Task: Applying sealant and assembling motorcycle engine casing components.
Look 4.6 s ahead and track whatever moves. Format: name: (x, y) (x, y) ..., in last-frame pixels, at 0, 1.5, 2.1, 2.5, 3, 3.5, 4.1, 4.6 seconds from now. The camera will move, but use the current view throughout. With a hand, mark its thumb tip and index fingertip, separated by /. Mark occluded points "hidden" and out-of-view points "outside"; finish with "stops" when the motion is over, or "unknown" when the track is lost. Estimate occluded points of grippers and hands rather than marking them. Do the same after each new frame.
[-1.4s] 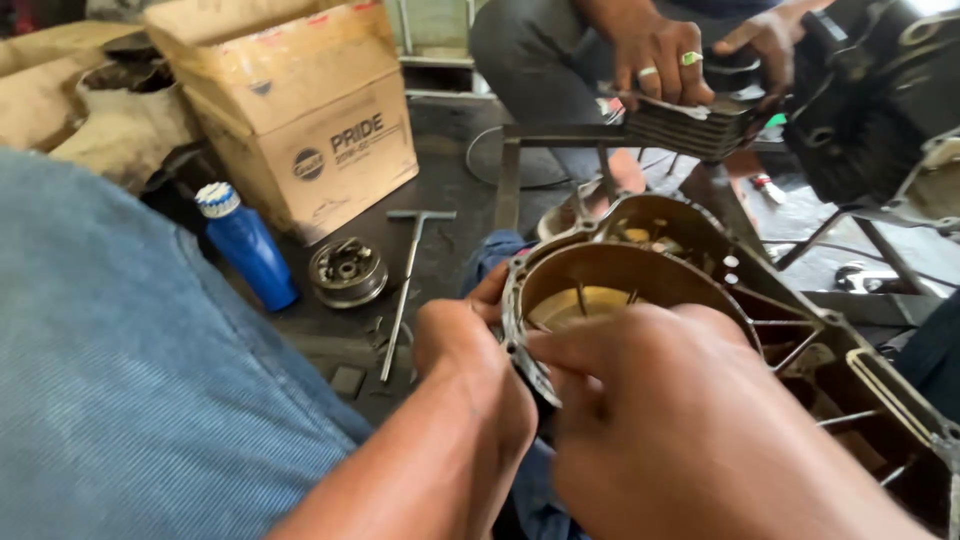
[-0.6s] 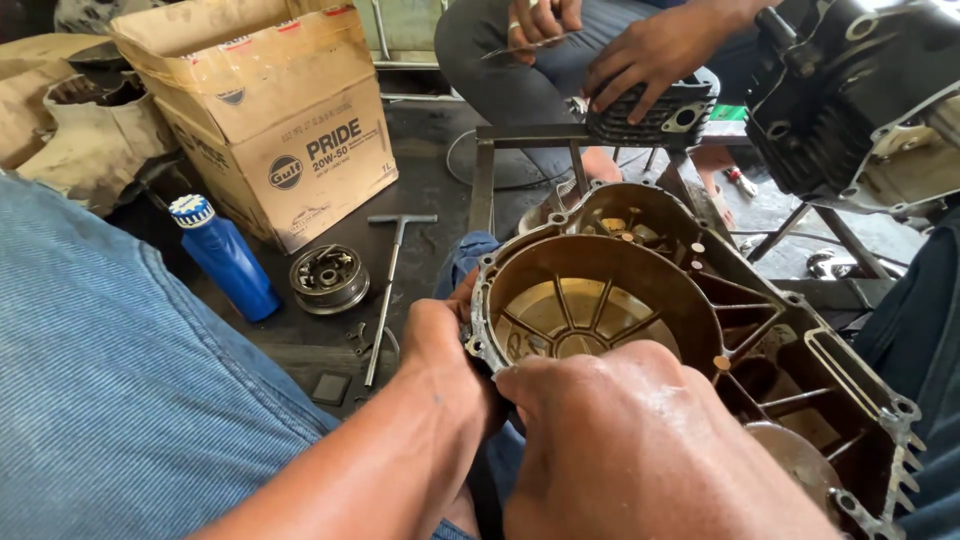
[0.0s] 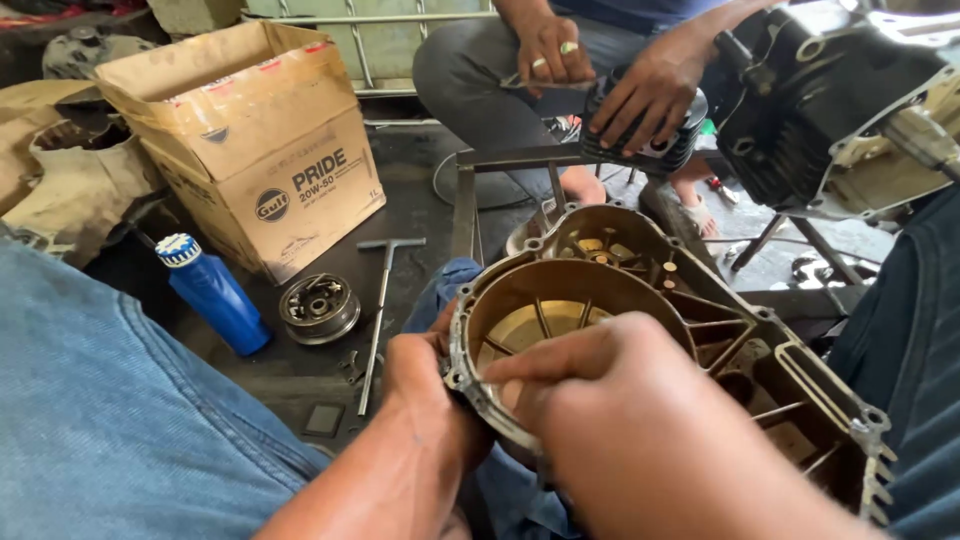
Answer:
metal engine casing cover: (675, 330) (639, 293) (666, 331) (663, 334) (665, 337) (594, 276) (658, 309) (657, 319)
flat metal scraper blade: (487, 387) (520, 364) hidden hidden hidden (507, 341) (504, 381) (501, 414)
right hand: (553, 435)/(526, 411) (556, 426)/(533, 421) (580, 494)/(555, 461) (574, 501)/(535, 446) (562, 489)/(518, 440) (567, 381)/(548, 368) (569, 458)/(523, 442) (569, 450)/(525, 432)

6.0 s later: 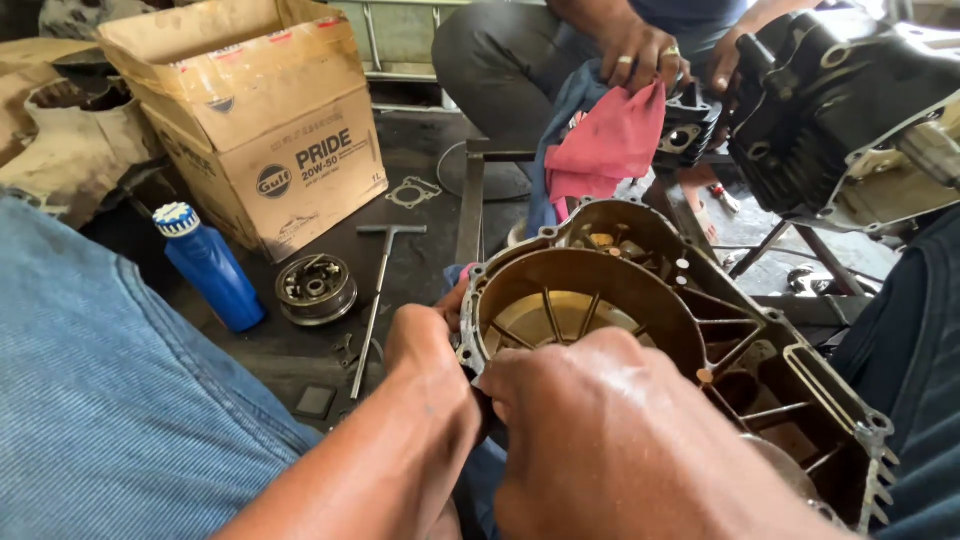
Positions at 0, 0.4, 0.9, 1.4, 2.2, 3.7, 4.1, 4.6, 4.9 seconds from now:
metal engine casing cover: (667, 330) (675, 321) (692, 300) (652, 264) (687, 305) (683, 389) (675, 426) (682, 296) (678, 443)
flat metal scraper blade: (480, 382) (510, 387) (507, 373) (518, 337) (514, 384) (620, 356) (620, 395) (548, 347) (507, 321)
left hand: (469, 297)/(494, 262) (459, 298)/(489, 258) (468, 304)/(495, 264) (453, 303)/(488, 262) (469, 302)/(497, 259) (462, 301)/(503, 267) (465, 304)/(501, 264) (475, 295)/(515, 253) (474, 301)/(510, 257)
right hand: (539, 455)/(503, 423) (570, 429)/(521, 402) (567, 407)/(520, 383) (562, 364)/(540, 352) (568, 425)/(540, 406) (522, 307)/(537, 358) (516, 318)/(535, 366) (608, 444)/(632, 465) (539, 340)/(557, 393)

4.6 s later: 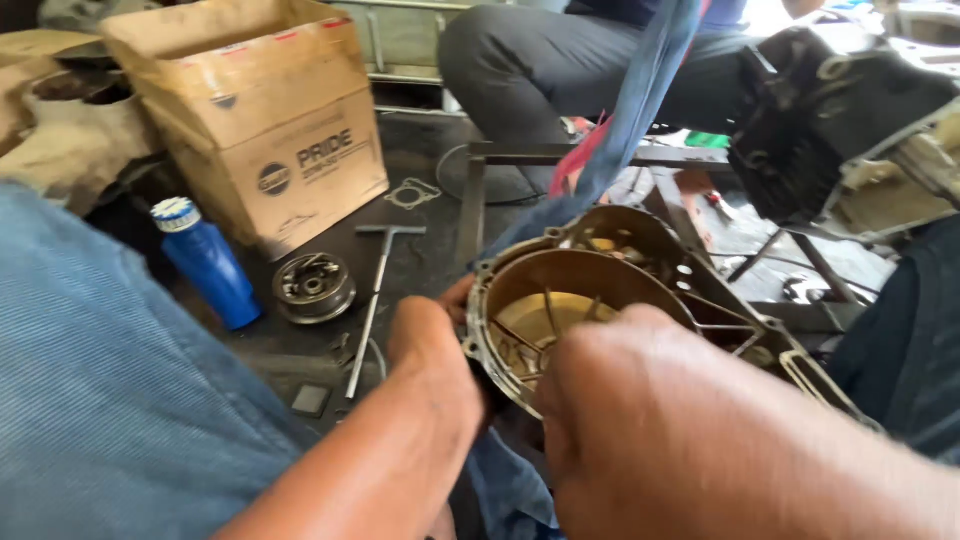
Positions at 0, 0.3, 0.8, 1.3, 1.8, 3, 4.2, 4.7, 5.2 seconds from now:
metal engine casing cover: (667, 303) (664, 448) (675, 473) (625, 267) (662, 354) (658, 331) (666, 348) (665, 318) (673, 341)
flat metal scraper blade: (538, 352) (498, 325) (487, 354) hidden hidden hidden hidden hidden (507, 395)
left hand: (465, 302)/(505, 260) (464, 307)/(500, 264) (451, 305)/(488, 272) (458, 301)/(497, 260) (450, 299)/(496, 264) (449, 312)/(487, 278) (451, 304)/(493, 267) stops
right hand: (597, 448)/(620, 468) (530, 344)/(547, 397) (536, 373)/(556, 390) (554, 388)/(597, 423) (585, 480)/(537, 374) (515, 427)/(550, 374) (592, 434)/(556, 348) (563, 461)/(566, 411) (568, 440)/(561, 390)

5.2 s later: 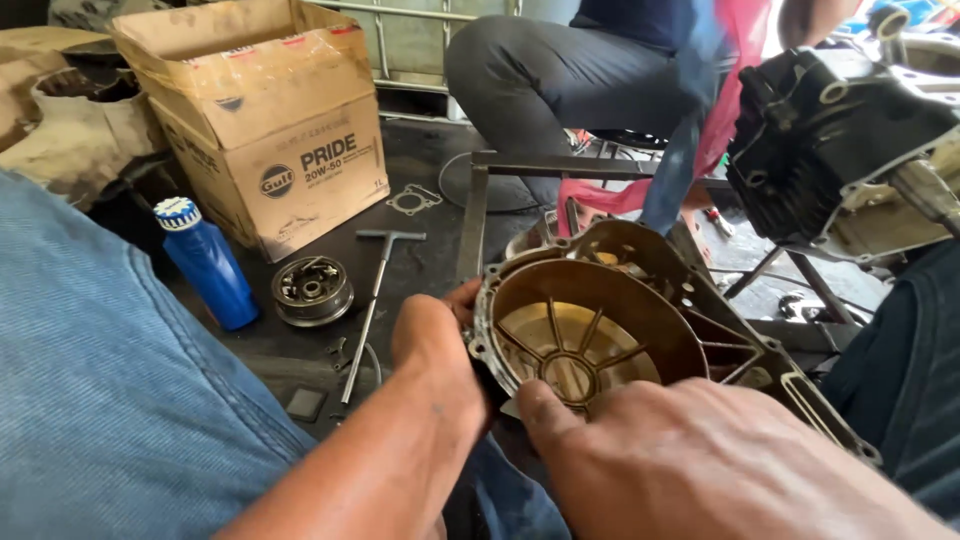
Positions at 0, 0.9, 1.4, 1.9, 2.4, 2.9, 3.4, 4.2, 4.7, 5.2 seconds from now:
metal engine casing cover: (675, 355) (657, 342) (612, 305) (630, 309) (636, 300) (639, 288) (628, 305) (672, 336) (690, 334) (639, 330)
flat metal scraper blade: (511, 407) (558, 424) (540, 427) (518, 431) (500, 409) (500, 412) (509, 408) (491, 423) (549, 455) (620, 495)
left hand: (458, 312)/(492, 275) (461, 293)/(495, 292) (477, 266)/(502, 287) (489, 262)/(508, 289) (491, 267)/(497, 289) (494, 273)/(508, 292) (494, 267)/(509, 289) (497, 267)/(499, 291) (499, 278)/(508, 293) (501, 270)/(513, 288)
right hand: (572, 453)/(565, 402) (573, 463)/(531, 410) (541, 431)/(515, 411) (561, 460)/(534, 436) (527, 423)/(519, 429) (523, 413)/(524, 426) (538, 418)/(518, 412) (508, 429)/(520, 448) (531, 378)/(531, 391) (540, 417)/(575, 481)

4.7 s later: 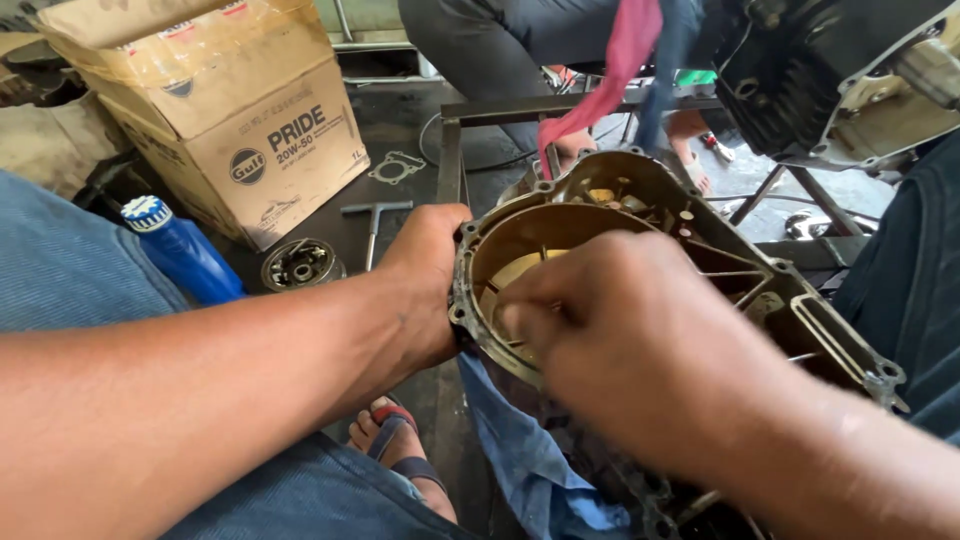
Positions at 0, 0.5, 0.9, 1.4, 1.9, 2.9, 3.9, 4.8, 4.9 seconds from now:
metal engine casing cover: (690, 255) (637, 258) (632, 223) (630, 221) (606, 212) (665, 373) (676, 402) (663, 343) (662, 419)
flat metal scraper blade: (546, 389) (622, 419) (605, 385) (498, 322) (504, 301) (476, 292) (478, 314) (488, 342) (489, 345)
left hand: (486, 223)/(495, 237) (486, 214)/(500, 231) (475, 211)/(501, 228) (479, 208)/(505, 225) (483, 212)/(505, 231) (482, 214)/(511, 232) (497, 221)/(515, 233) (487, 224)/(508, 237) (482, 221)/(502, 237)
right hand: (518, 313)/(523, 328) (533, 352)/(574, 411) (551, 370)/(573, 408) (565, 403)/(600, 412) (527, 316)/(501, 312) (518, 289)/(532, 294) (529, 320)/(536, 319) (507, 282)/(480, 284) (545, 320)/(509, 316)

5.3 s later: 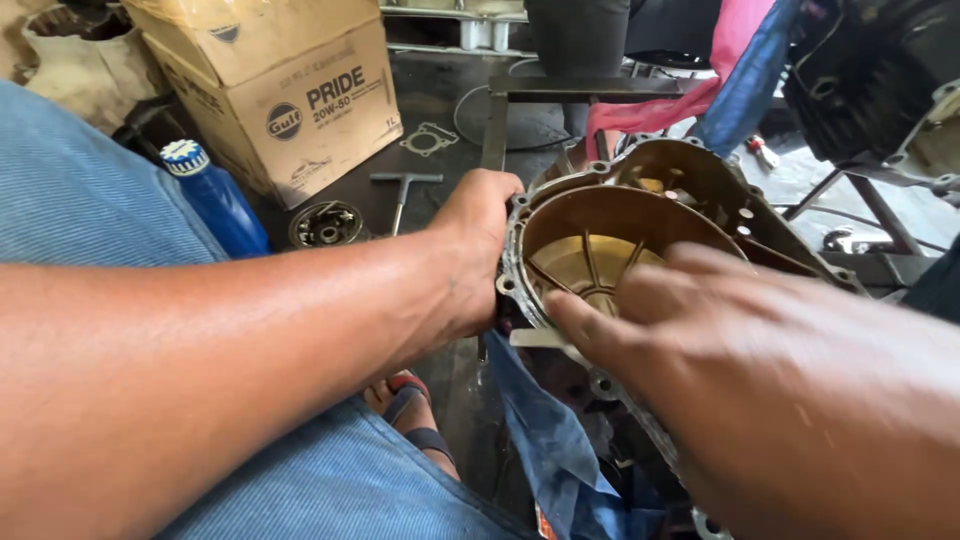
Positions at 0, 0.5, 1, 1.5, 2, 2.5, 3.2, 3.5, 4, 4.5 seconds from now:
metal engine casing cover: (675, 237) (712, 305) (698, 250) (713, 264) (723, 279) (721, 276) (735, 283) (731, 284) (728, 298) (738, 283)
flat metal scraper blade: (540, 339) (544, 363) (553, 325) (534, 329) (535, 323) hidden hidden hidden hidden hidden
left hand: (536, 186)/(565, 208) (542, 183)/(563, 209) (538, 186)/(567, 212) (536, 189)/(561, 216) (532, 190)/(556, 217) (533, 187)/(557, 214) (530, 192)/(552, 213) stops
right hand: (685, 374)/(572, 297) (705, 488)/(576, 359) (655, 375)/(573, 345) (896, 434)/(748, 359) (843, 527)/(760, 468) unknown

